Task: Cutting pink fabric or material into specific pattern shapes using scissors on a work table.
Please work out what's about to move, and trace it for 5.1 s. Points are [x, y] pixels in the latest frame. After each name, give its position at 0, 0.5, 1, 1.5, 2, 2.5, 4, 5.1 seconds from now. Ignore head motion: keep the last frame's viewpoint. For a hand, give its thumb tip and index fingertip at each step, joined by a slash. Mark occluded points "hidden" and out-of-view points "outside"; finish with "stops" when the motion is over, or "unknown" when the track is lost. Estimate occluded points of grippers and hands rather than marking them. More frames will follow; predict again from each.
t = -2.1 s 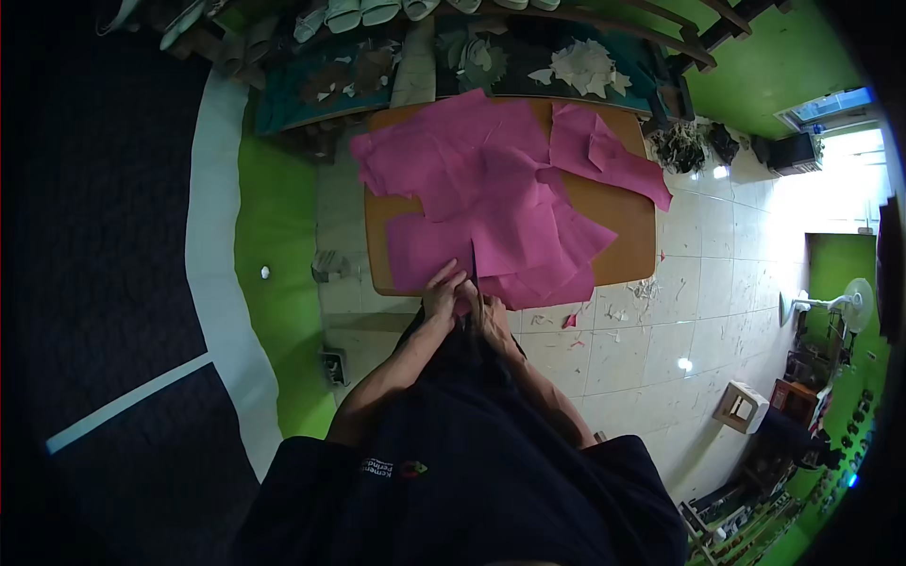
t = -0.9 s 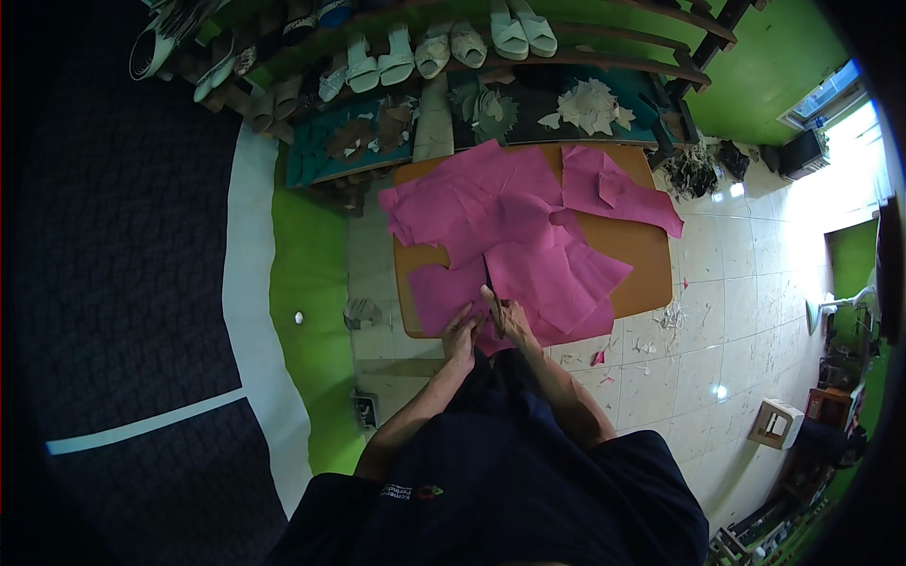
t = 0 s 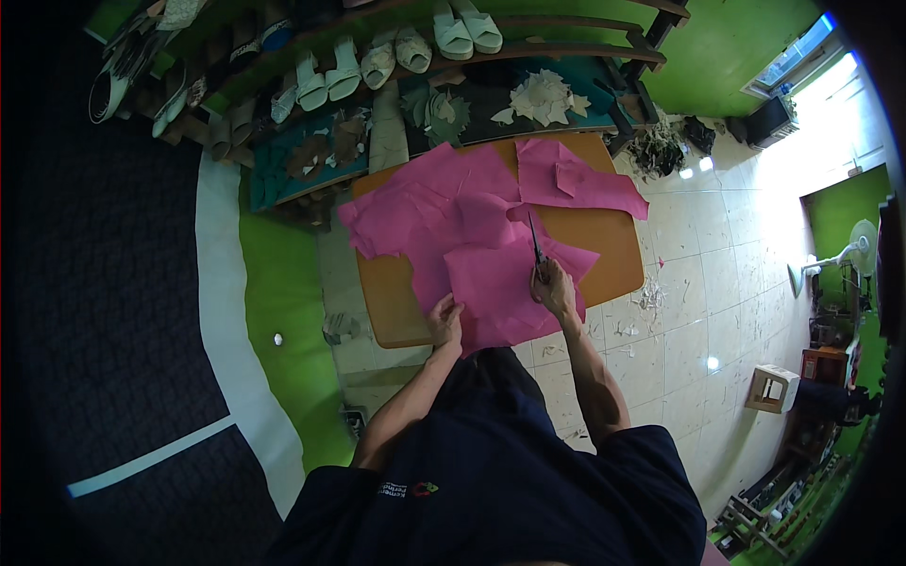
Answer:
metal scissors: [538, 255] [528, 257] [547, 268] [577, 289] [576, 288] [580, 294] [495, 340] [487, 318]
pink fabric sheet: [495, 229] [495, 229] [495, 229] [495, 229] [495, 229] [524, 248] [491, 289] [483, 283]
pink fabric piece: [488, 283] [487, 277] [398, 219] [381, 221] [393, 202] [390, 215] stops
left hand: [463, 302]/[451, 288] [474, 294]/[464, 285] [373, 239]/[370, 230] [363, 239]/[347, 230] [373, 227]/[353, 221] [491, 220]/[481, 223] [475, 314]/[466, 305] [471, 315]/[461, 303]
right hand: [534, 276]/[545, 273] [524, 273]/[535, 272] [534, 283]/[548, 289] [559, 297]/[572, 308] [559, 307]/[571, 307] [566, 318]/[576, 313] [491, 347]/[496, 367] [485, 325]/[490, 350]

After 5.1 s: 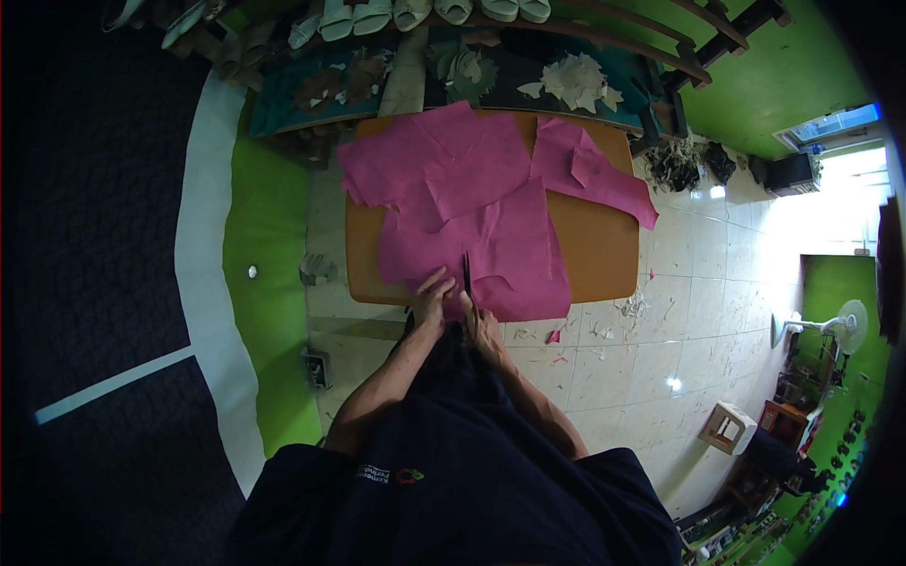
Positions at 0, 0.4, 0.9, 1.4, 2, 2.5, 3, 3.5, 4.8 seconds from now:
metal scissors: [469, 290] [467, 302] [467, 283] [461, 275] [454, 257] [465, 224] [507, 176] [556, 257] [491, 336]
pink fabric sheet: [474, 255] [473, 256] [475, 256] [477, 248] [480, 239] [474, 224] [474, 224] [485, 232] [489, 262]
pink fabric piece: hidden hidden hidden hidden [407, 262] [431, 265] [391, 156] [385, 165] [385, 165]
left hand: [453, 283]/[445, 268] [450, 284]/[441, 268] [450, 285]/[443, 268] [445, 288]/[439, 271] [437, 292]/[430, 276] [403, 268]/[399, 246] [364, 175]/[353, 156] [458, 230]/[455, 218] [451, 289]/[438, 276]
right hand: [466, 297]/[464, 323] [462, 302]/[460, 326] [460, 282]/[461, 315] [456, 268]/[457, 296] [444, 271]/[452, 270] [472, 249]/[477, 245] [499, 197]/[508, 198] [545, 272]/[554, 276] [487, 353]/[496, 362]

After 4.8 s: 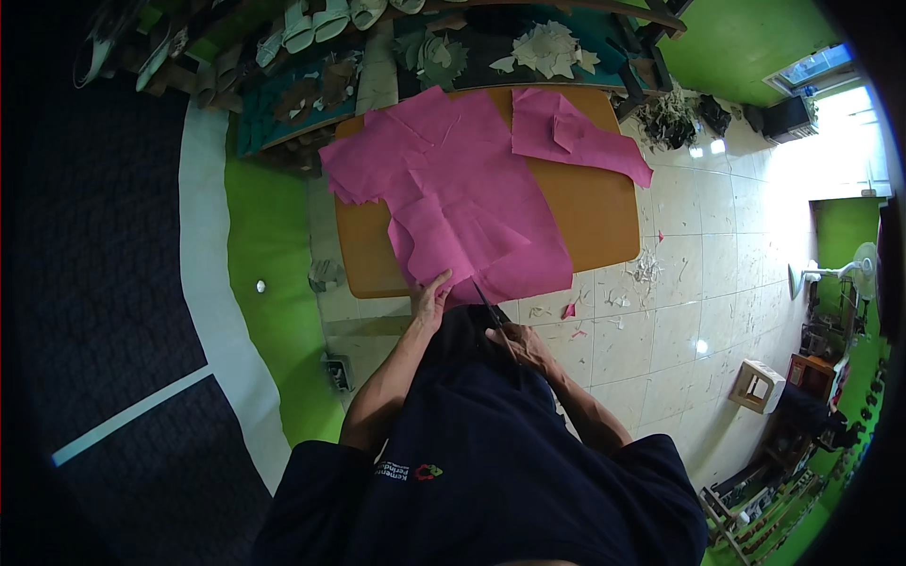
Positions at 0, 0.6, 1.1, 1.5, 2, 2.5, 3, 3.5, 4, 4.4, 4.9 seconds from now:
metal scissors: [494, 316] [492, 310] [485, 298] [485, 296] [482, 293] [478, 284] [478, 280] [490, 286] [499, 313] [497, 331] [474, 320]
pink fabric sheet: [474, 241] [471, 243] [474, 242] [474, 241] [475, 241] [475, 241] [476, 234] [490, 247] [490, 247] [465, 262] [465, 261]
small pink fabric piece: hidden hidden hidden hidden hidden hidden [432, 255] [440, 234] [432, 201] [438, 194] [438, 194]
left hand: [448, 274]/[434, 263] [456, 274]/[450, 268] [455, 276]/[450, 272] [454, 276]/[450, 272] [455, 279]/[453, 276] [455, 282]/[442, 276] [454, 279]/[448, 277] [443, 248]/[437, 241] [420, 192]/[404, 171] [449, 284]/[447, 277] [462, 267]/[456, 254]
right hand: [491, 334]/[503, 342] [486, 322]/[497, 340] [476, 305]/[489, 325] [478, 306]/[487, 320] [480, 303]/[491, 324] [471, 287]/[487, 317] [471, 283]/[484, 312] [484, 300]/[494, 316] [491, 333]/[514, 337] [487, 343]/[509, 350] [466, 333]/[474, 349]

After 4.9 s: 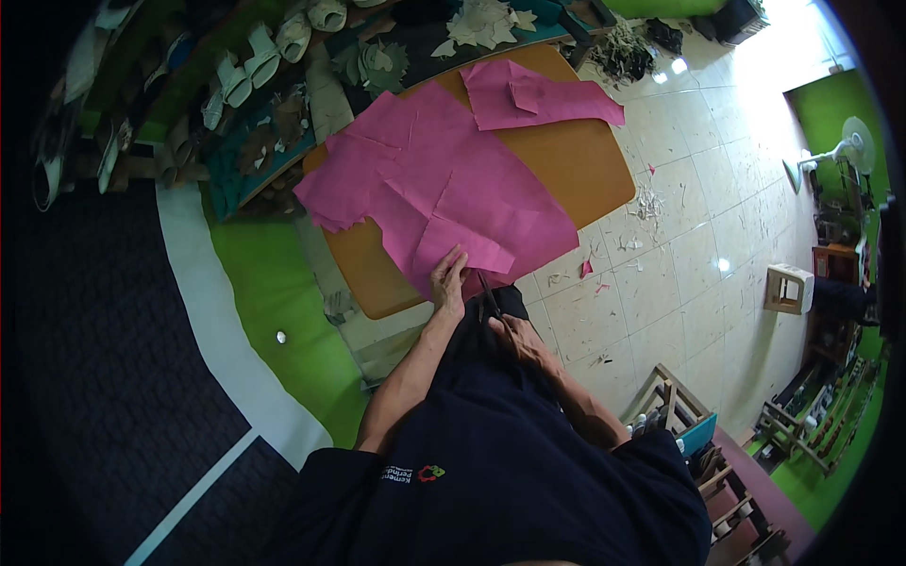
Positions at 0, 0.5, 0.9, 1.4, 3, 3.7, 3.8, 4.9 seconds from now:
metal scissors: [494, 306] [477, 297] [478, 292] [480, 284] [443, 211] [444, 219] [444, 219] [444, 209]
pink fabric sheet: [462, 250] [465, 261] [466, 263] [463, 263] [109, 452] [103, 497] [104, 498] [120, 498]
left hand: [466, 258]/[457, 246] [465, 274]/[458, 260] [467, 276]/[457, 262] [466, 278]/[457, 265] [379, 167]/[358, 143] [395, 183]/[346, 135] [395, 184]/[346, 136] [407, 194]/[356, 143]
right hand: [489, 321]/[502, 334] [470, 302]/[474, 322] [469, 296]/[476, 323] [472, 290]/[481, 318] [430, 242]/[448, 245] [424, 250]/[456, 249] [424, 249]/[456, 250] [420, 243]/[463, 249]

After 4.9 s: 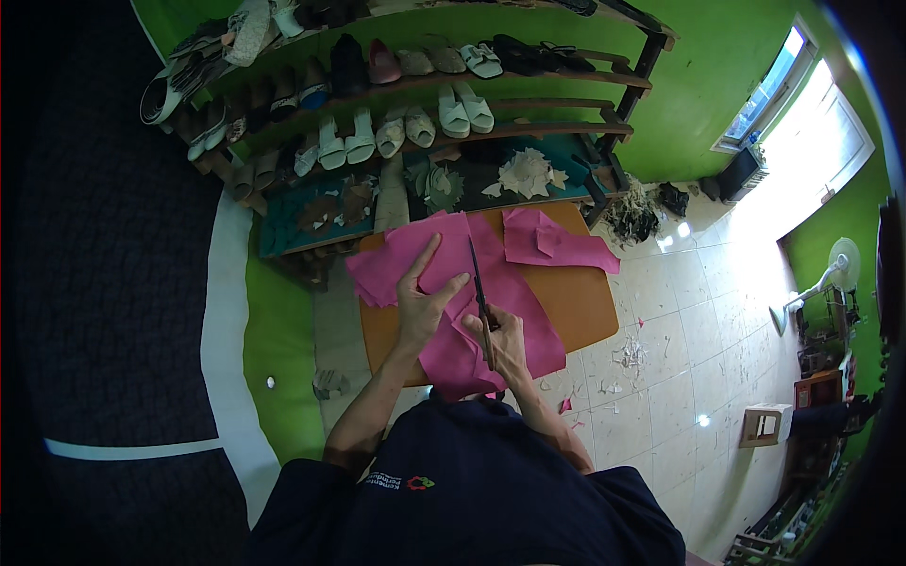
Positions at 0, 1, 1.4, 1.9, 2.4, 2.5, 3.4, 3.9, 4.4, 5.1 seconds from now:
metal scissors: [481, 300] [480, 321] [482, 322] [483, 317] [497, 314] [491, 316] [485, 314] [486, 305] [487, 305] [492, 299]
pink fabric sheet: [433, 249] [437, 257] [437, 257] [443, 261] [459, 250] [453, 249] [469, 246] [472, 249] [474, 247] [483, 255]
left hand: [465, 279]/[441, 236] [447, 283]/[452, 241] [449, 285]/[454, 240] [459, 298]/[465, 247] [450, 273]/[442, 220] [445, 260]/[422, 214] [465, 266]/[460, 227] [471, 270]/[464, 230] [467, 268]/[460, 228] [480, 277]/[473, 236]
right hand: [461, 316]/[484, 334] [469, 337]/[485, 351] [467, 338]/[489, 351] [468, 335]/[490, 350] [479, 330]/[493, 349] [481, 329]/[488, 348] [476, 328]/[475, 343] [470, 320]/[484, 335] [471, 322]/[488, 340] [474, 311]/[490, 332]

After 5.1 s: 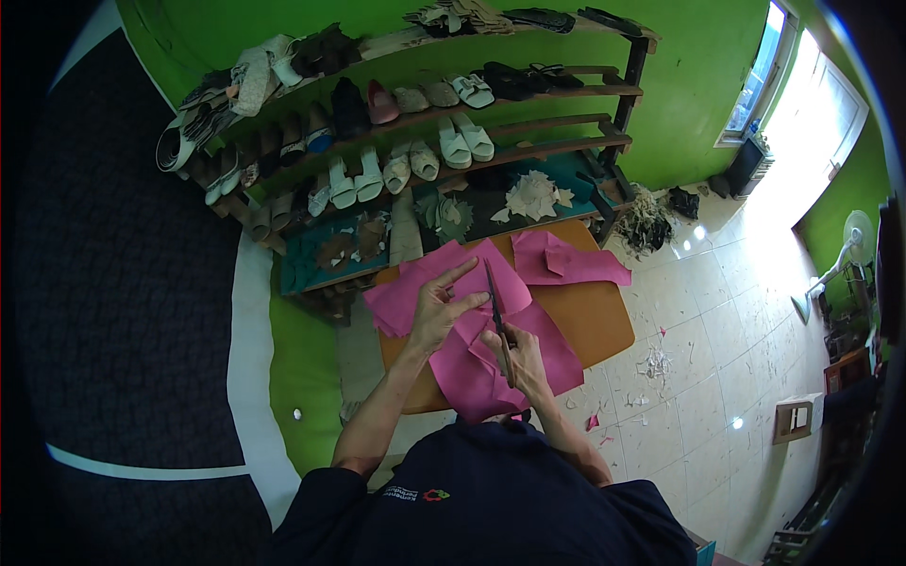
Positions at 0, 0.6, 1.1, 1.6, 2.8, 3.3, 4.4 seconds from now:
metal scissors: [500, 320] [501, 320] [505, 323] [498, 335] [494, 324] [493, 325] [532, 331]
pink fabric sheet: [487, 279] [478, 279] [457, 274] [457, 280] [464, 277] [461, 278] [478, 361]
left hand: [485, 299]/[477, 261] [490, 313]/[483, 271] [462, 297]/[467, 287] [443, 284]/[447, 271] [479, 293]/[457, 266] [477, 292]/[455, 265] [480, 356]/[480, 346]
right hand: [482, 332]/[501, 352] [485, 330]/[499, 348] [491, 335]/[500, 355] [487, 351]/[499, 360] [478, 338]/[496, 351] [476, 339]/[500, 357] [507, 353]/[517, 349]

